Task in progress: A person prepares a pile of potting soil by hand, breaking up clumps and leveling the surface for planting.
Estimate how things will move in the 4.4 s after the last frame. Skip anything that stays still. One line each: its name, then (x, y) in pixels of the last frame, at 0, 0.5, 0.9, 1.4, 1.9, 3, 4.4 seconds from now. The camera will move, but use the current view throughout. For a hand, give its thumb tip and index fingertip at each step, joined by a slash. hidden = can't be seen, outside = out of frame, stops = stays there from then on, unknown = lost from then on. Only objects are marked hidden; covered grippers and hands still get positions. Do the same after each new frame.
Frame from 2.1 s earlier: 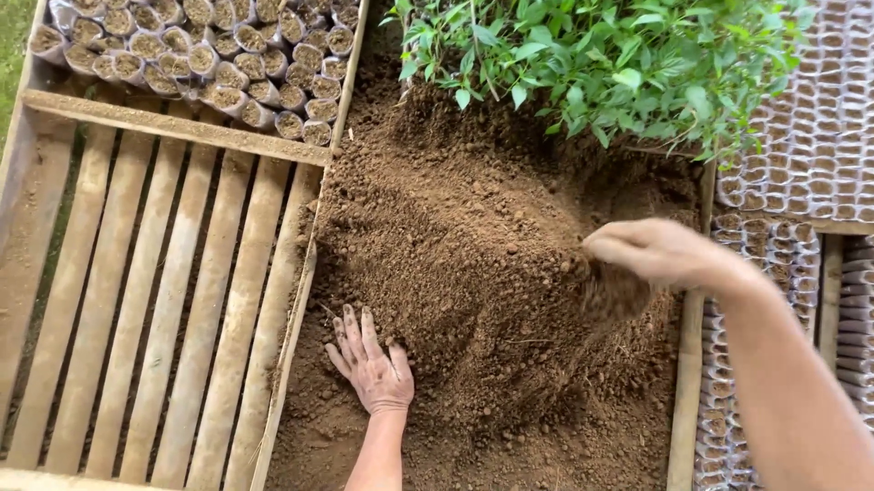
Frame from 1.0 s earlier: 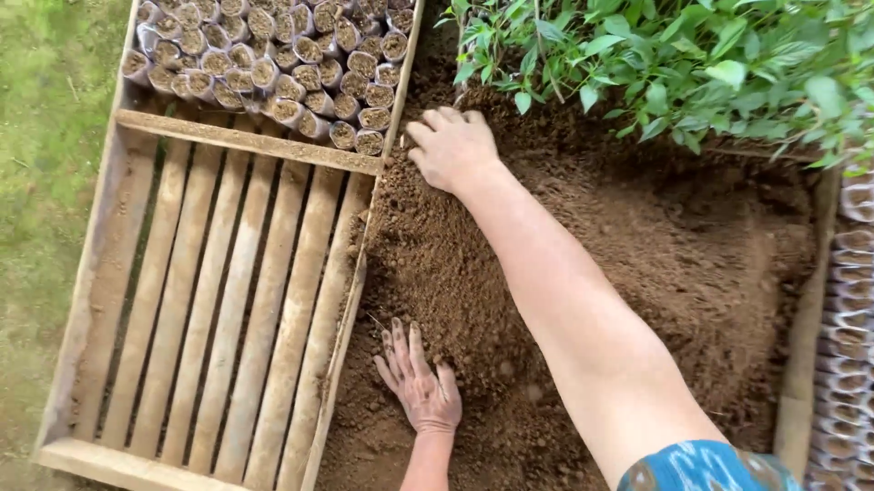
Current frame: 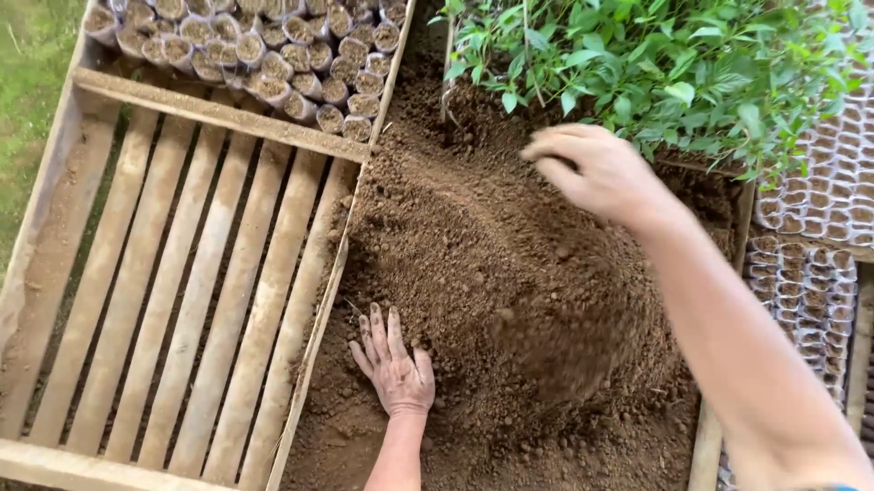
pile of brown potting soil: (526, 280) (531, 283) (524, 277) (528, 281) (539, 281) (526, 274) (549, 249)
left hand: (420, 350)/(392, 312) (416, 350)/(388, 312) (415, 350)/(388, 311) (415, 352)/(387, 314) (416, 352)/(389, 316) (421, 350)/(393, 313) (339, 223)/(356, 269)
right hand: (538, 161)/(519, 156) (565, 208)/(557, 207) (671, 219)/(665, 212) (729, 205)/(729, 181) (739, 227)/(722, 210) (566, 163)/(561, 161) (351, 133)/(387, 125)

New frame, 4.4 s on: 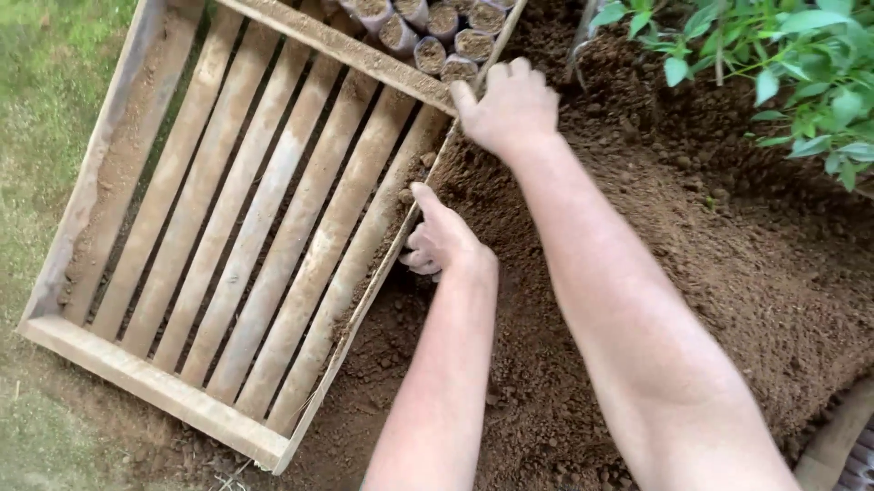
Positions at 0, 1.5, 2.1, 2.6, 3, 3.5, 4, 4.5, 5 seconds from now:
pile of brown potting soil: (655, 273) (645, 350) (612, 311) (606, 298) (617, 310) (613, 328) (602, 305) (626, 324) (708, 414)
left hand: (412, 187)/(418, 239) (569, 326)/(581, 319) (466, 152)/(498, 125) (449, 140)/(453, 136) (433, 208)/(439, 197) (466, 410)/(467, 395) (429, 420)/(432, 400) (538, 432)/(533, 417) (584, 441)/(603, 404)
right hand: (449, 83)/(491, 79) (730, 377)/(717, 357) (724, 379)/(740, 331) (709, 302)/(705, 294) (776, 420)/(794, 397) (830, 479)/(802, 453) (674, 479)/(667, 467) (523, 473)/(526, 434) outside/(647, 418)

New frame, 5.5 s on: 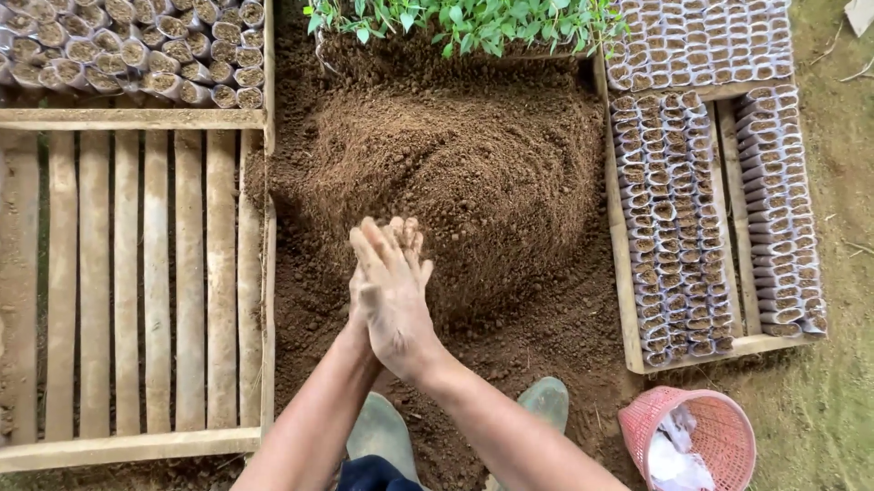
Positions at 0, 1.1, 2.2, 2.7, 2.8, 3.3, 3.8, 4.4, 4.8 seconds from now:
pile of brown potting soil: (451, 191) (438, 200) (447, 194) (451, 193) (452, 191) (453, 196) (438, 190) (427, 190) (454, 198)
left hand: (370, 277)/(358, 235) (346, 320)/(350, 320) (323, 351)/(325, 341) (335, 324)/(325, 311) (351, 325)/(342, 315) (415, 339)/(410, 333) (407, 327)/(386, 300) (299, 326)/(279, 310) (352, 345)/(344, 327)
right hand: (387, 243)/(376, 204) (480, 210)/(470, 205) (353, 335)/(356, 336) (565, 263)/(565, 255) (562, 265)/(567, 258) (449, 337)/(449, 331) (401, 312)/(387, 316) (285, 171)/(294, 147) (438, 369)/(415, 366)

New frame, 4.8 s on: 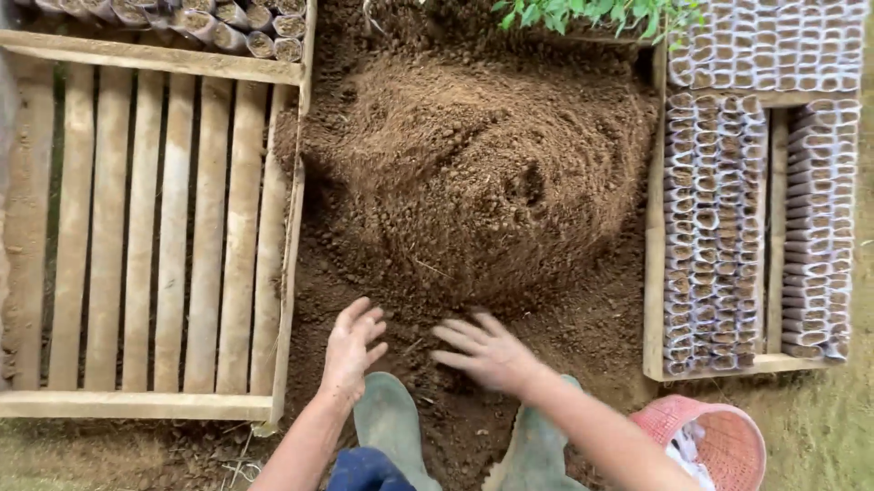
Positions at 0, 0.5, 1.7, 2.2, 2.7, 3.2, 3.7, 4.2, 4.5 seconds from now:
left hand: (372, 321)/(362, 301) (376, 279)/(351, 245) (398, 341)/(401, 322) (423, 356)/(438, 381) (399, 312)/(400, 318) (453, 317)/(443, 321) (409, 289)/(402, 240) (381, 301)/(365, 260) (382, 306)/(366, 265)
right hand: (456, 353)/(434, 348) (569, 281)/(591, 259) (426, 305)/(406, 294) (543, 306)/(536, 296) (488, 348)/(479, 351) (471, 302)/(460, 320) (420, 212)/(396, 214) (377, 153)/(372, 123) (499, 147)/(497, 128)

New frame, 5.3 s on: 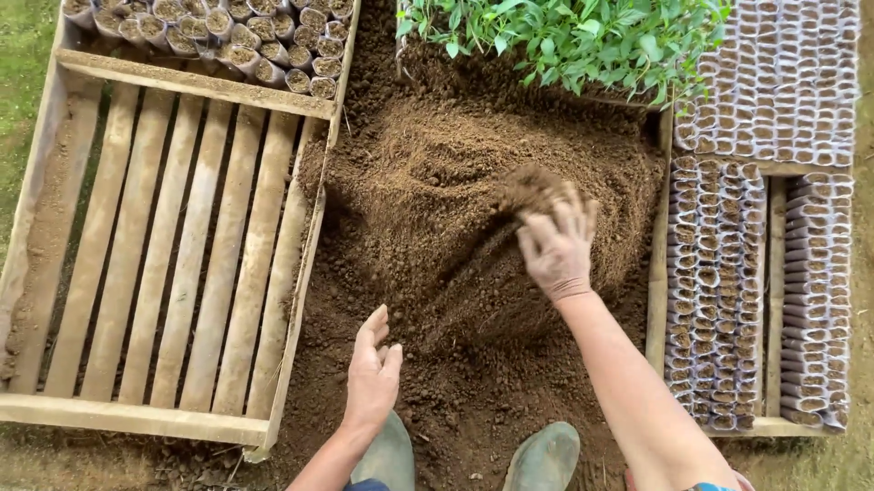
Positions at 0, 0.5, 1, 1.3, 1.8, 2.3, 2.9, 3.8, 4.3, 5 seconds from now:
left hand: (395, 345)/(380, 306) (396, 346)/(399, 321) (383, 336)/(393, 332) (403, 341)/(413, 340) (422, 357)/(431, 346) (410, 358)/(419, 348) (440, 382)/(443, 382) (462, 351)/(478, 303) (374, 393)/(407, 318) (383, 444)/(409, 376)
right hand: (523, 228)/(521, 217) (551, 287)/(550, 265) (502, 220)/(493, 202) (551, 240)/(546, 233) (540, 281)/(534, 273) (519, 343)/(510, 336) (487, 348)/(472, 335) (708, 435)/(665, 421) outside outside

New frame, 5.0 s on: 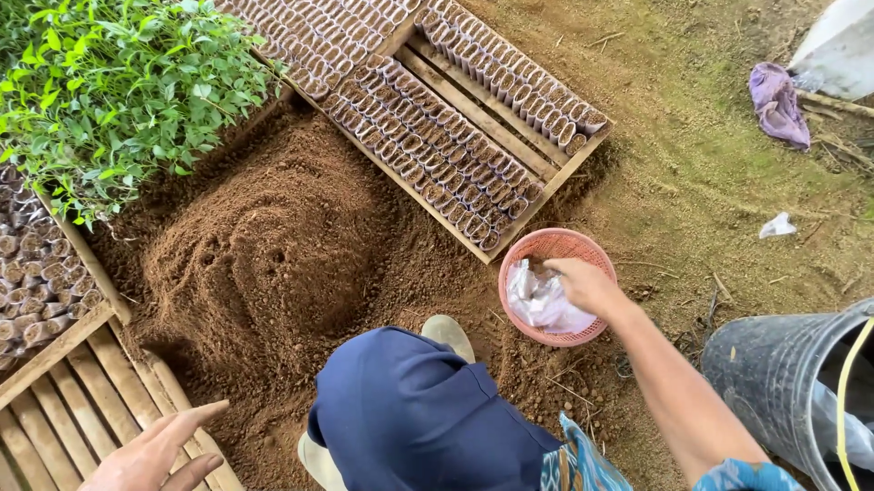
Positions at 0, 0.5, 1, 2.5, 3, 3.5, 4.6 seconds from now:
left hand: (221, 455)/(226, 402) (211, 458)/(215, 404) (204, 462)/(207, 407) (192, 476)/(191, 422) (192, 475)/(195, 418) (189, 474)/(192, 421) (193, 466)/(194, 409)
right hand: (545, 293)/(540, 281) (570, 327)/(537, 280) (552, 277)/(546, 278) (522, 300)/(519, 295) (565, 295)/(538, 274) (537, 296)/(543, 285) (571, 272)/(573, 274)

